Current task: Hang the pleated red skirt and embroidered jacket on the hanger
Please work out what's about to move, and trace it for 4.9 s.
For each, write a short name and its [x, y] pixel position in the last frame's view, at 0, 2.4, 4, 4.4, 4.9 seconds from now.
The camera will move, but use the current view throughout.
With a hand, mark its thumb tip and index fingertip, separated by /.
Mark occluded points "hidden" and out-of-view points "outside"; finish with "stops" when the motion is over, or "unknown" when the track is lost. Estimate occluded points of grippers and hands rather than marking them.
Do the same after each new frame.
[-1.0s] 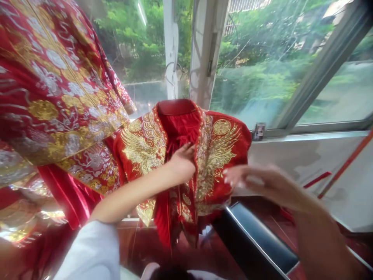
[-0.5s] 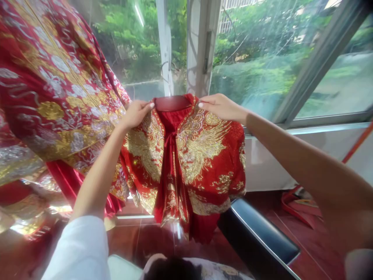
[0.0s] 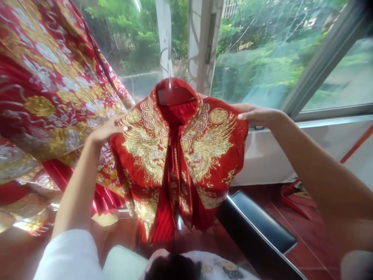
red jacket with gold embroidery: [178, 156] [184, 139] [182, 138] stops
left hand: [133, 127]/[136, 119] [158, 206]/[160, 209] [182, 207]/[179, 202] [183, 207]/[181, 204] [181, 205]/[177, 201]

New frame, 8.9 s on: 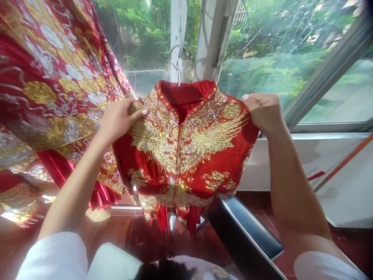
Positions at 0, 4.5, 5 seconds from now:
red jacket with gold embroidery: [182, 152] [251, 243] [251, 243]
pleated red skirt: [182, 218] [177, 156] [185, 166]
left hand: [147, 114]/[141, 107] [172, 199]/[176, 206] [178, 149]/[178, 140]
right hand: [235, 103]/[247, 115] [192, 206]/[189, 199] [190, 138]/[183, 129]

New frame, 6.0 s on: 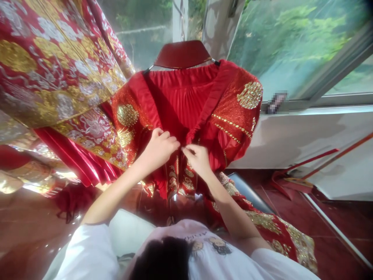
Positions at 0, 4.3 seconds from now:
pleated red skirt: [184, 132] [175, 173]
left hand: [170, 145]/[175, 149] [116, 128]/[119, 133]
right hand: [182, 149]/[183, 156] [259, 77]/[265, 106]

